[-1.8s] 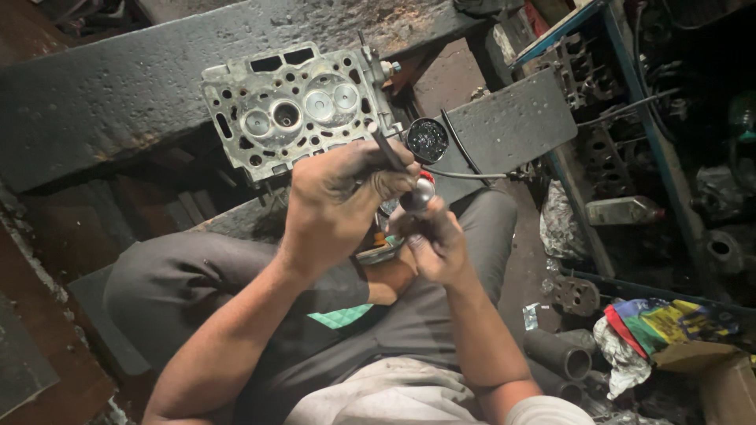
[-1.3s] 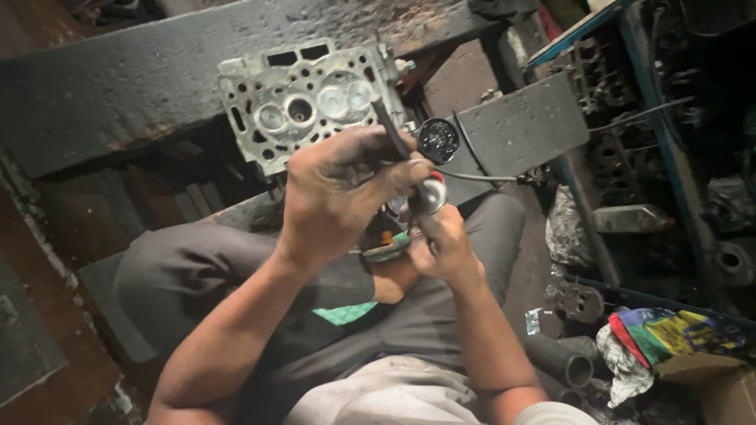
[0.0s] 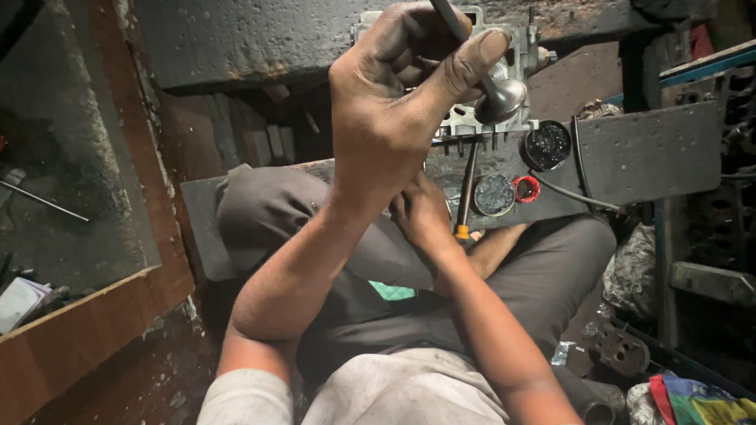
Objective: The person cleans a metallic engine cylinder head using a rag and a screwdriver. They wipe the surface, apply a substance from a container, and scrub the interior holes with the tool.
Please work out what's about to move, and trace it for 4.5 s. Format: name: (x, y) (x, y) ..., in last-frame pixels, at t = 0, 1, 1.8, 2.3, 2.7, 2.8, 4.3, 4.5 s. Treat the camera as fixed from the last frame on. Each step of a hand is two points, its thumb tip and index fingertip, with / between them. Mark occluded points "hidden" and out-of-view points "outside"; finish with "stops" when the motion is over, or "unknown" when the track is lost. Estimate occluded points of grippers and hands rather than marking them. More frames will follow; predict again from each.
metal engine valve: (484, 78) (519, 95) (559, 122) (543, 89) (478, 85) (478, 86) (450, 76) (436, 80)
left hand: (486, 55)/(468, 59) (522, 111)/(526, 83) (544, 157)/(574, 132) outside outside outside outside outside
right hand: (395, 196)/(396, 181) (438, 206)/(452, 169) (584, 146)/(589, 109) (545, 91)/(596, 92) (465, 91)/(497, 79) (464, 92)/(495, 77) (434, 103)/(452, 74) (422, 103)/(436, 79)

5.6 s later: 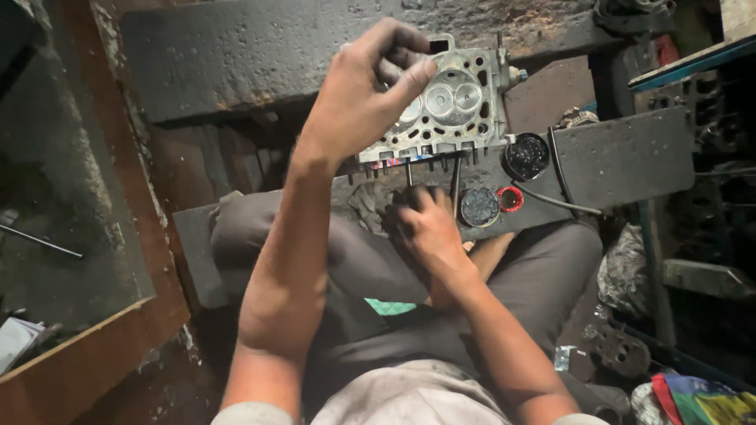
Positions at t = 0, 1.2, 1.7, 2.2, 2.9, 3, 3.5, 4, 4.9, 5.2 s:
dirty grey rag: (380, 205) (414, 153) (419, 138) (409, 136) (416, 180) (429, 185) (434, 143) (412, 144) (414, 121) (415, 113)
left hand: (433, 69)/(424, 50) (389, 80)/(360, 84) (383, 52)/(356, 61) (385, 59)/(359, 63) (449, 173)/(454, 132) (444, 133)/(430, 121) (454, 103)/(434, 99) (407, 42)/(369, 66) (381, 23)/(350, 18) (379, 27)/(350, 20)
right hand: (398, 224)/(395, 206) (423, 157)/(418, 136) (424, 168)/(422, 141) (422, 166)/(415, 138) (481, 143)/(437, 139) (482, 145)/(437, 142) (452, 169)/(433, 160) (450, 183)/(452, 166) (425, 149)/(415, 129) (422, 149)/(412, 127)

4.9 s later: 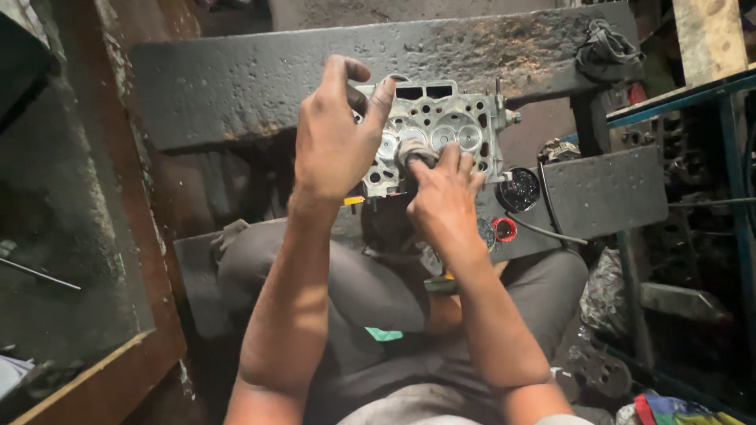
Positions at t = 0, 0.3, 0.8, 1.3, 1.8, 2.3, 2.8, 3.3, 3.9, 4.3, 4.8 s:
dirty grey rag: (412, 159) (414, 152) (418, 157) (377, 232) (384, 248) stops
lapping stick with orange suction tip: (459, 264) (459, 264) (459, 264) (459, 264) (472, 239) (542, 324) (461, 149) (440, 128) (444, 154) (475, 199) (493, 200)
left hand: (391, 82)/(361, 74) (389, 85)/(361, 77) (389, 88)/(363, 80) (392, 94)/(368, 84) (398, 101)/(371, 91) (402, 106)/(378, 94) (394, 90)/(370, 81) (395, 81)/(372, 74) (398, 83)/(377, 74) (391, 83)/(372, 76) (388, 80)/(368, 77)
right hand: (425, 188)/(415, 168) (423, 188)/(412, 167) (420, 193)/(415, 166) (369, 257)/(374, 245) (446, 272)/(453, 253) (463, 273)/(473, 262) (424, 156)/(421, 142) (413, 148)/(416, 135) (405, 142)/(416, 127) (456, 127)/(454, 97) (468, 127)/(465, 105)

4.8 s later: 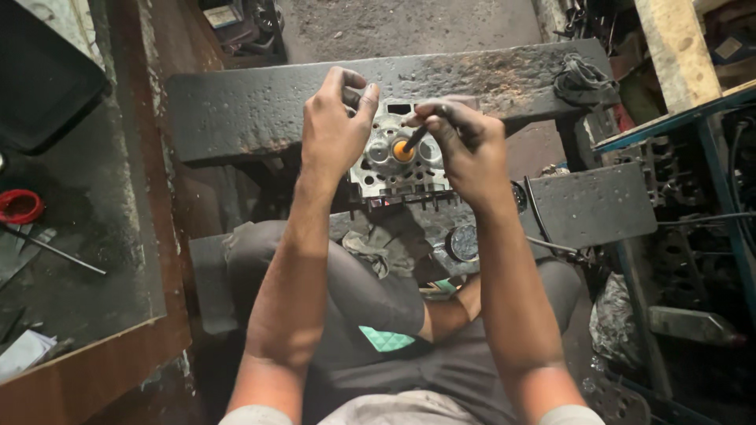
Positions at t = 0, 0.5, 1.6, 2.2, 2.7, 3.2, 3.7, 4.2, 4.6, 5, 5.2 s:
lapping stick with orange suction tip: (421, 131) (424, 129) (409, 138) (410, 149) (415, 143) (424, 142) (433, 143) (436, 136) (436, 139) (404, 150) (410, 143)
left hand: (375, 88)/(359, 86) (371, 86)/(357, 85) (376, 88)/(361, 85) (380, 73)/(374, 68) (403, 104)/(432, 68) (428, 114)/(424, 56) (463, 172)/(436, 101) (453, 173)/(435, 105) (443, 191)/(432, 117) (233, 49)/(240, 18) (218, 58)/(260, 39)
right hand: (433, 115)/(431, 100) (426, 117)/(418, 111) (436, 66)/(444, 104) (464, 61)/(433, 95) (445, 102)/(404, 90) (431, 98)/(422, 98) (495, 75)/(476, 62) (496, 57)/(473, 42) (506, 54)/(503, 34) (416, 82)/(411, 118) (424, 59)/(433, 101)

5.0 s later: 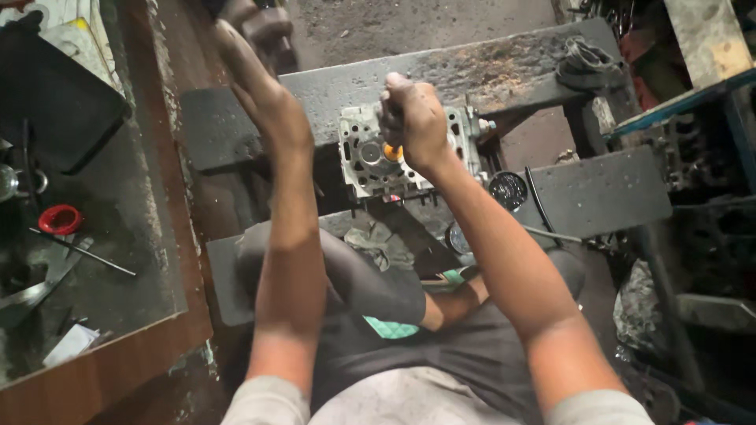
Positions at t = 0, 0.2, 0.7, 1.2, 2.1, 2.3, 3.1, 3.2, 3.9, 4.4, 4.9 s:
lapping stick with orange suction tip: (395, 132) (401, 126) (412, 127) (423, 117) (424, 124) (406, 129) (411, 112) (405, 106) (410, 123) (418, 111) (407, 110)
left hand: (229, 45)/(238, 17) (218, 54)/(257, 35) (349, 120)/(356, 90) (431, 126)/(404, 66) (412, 174)/(400, 118) (249, 42)/(224, 16) (222, 23)/(261, 24) (223, 19)/(262, 20) (234, 21)/(271, 25) (237, 20)/(272, 22) (247, 16)/(278, 18)
right hand: (402, 66)/(400, 101) (409, 43)/(421, 83) (450, 20)/(412, 64) (465, 50)/(462, 28) (487, 2)/outside (425, 99)/(414, 74) (391, 115)/(423, 99) (397, 106)/(424, 73) (413, 115)/(418, 108) (424, 115)/(415, 111) (404, 112)/(424, 80)

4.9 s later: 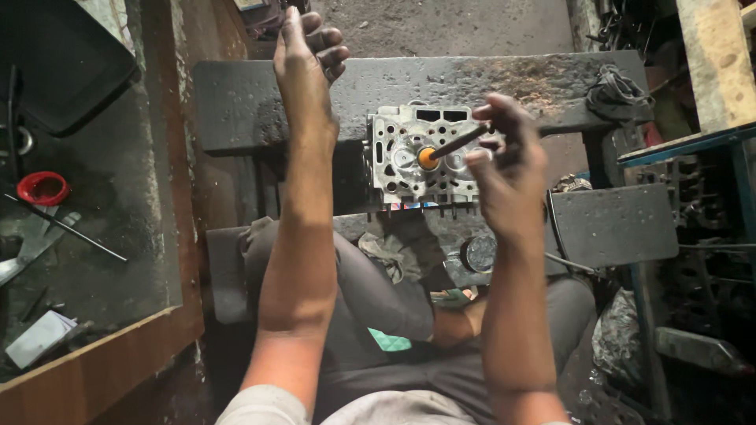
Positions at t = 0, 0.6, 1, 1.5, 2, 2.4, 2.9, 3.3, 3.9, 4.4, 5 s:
metal engine valve: (419, 152) (420, 149) (421, 148) hidden hidden hidden hidden (417, 156) (591, 185) (581, 242) (561, 287)
dirty grey rag: (395, 254) (395, 254) (395, 254) (395, 254) (395, 254) (395, 254) (395, 254) (395, 254) (416, 267) (375, 242) (372, 238)
lapping stick with orange suction tip: (458, 142) (456, 133) (467, 137) (454, 145) (450, 138) (453, 142) (453, 135) (457, 140) (749, 224) (733, 247) (691, 277)
left hand: (287, 14)/(316, 18) (297, 12)/(324, 23) (295, 14)/(325, 18) (303, 16)/(329, 25) (300, 11)/(327, 20) (299, 11)/(328, 20) (304, 15)/(332, 26) (315, 15)/(339, 27) (437, 249)/(436, 237) (422, 262)/(423, 257) (410, 259)/(409, 256)
right hand: (457, 144)/(481, 112) (470, 134)/(468, 126) (487, 131)/(484, 125) (431, 147)/(449, 134) (486, 135)/(477, 124) (452, 144)/(471, 138) (455, 138)/(451, 132) (424, 158)/(446, 134) (727, 203)/(673, 203) (706, 241)/(663, 235) (654, 273)/(622, 277)

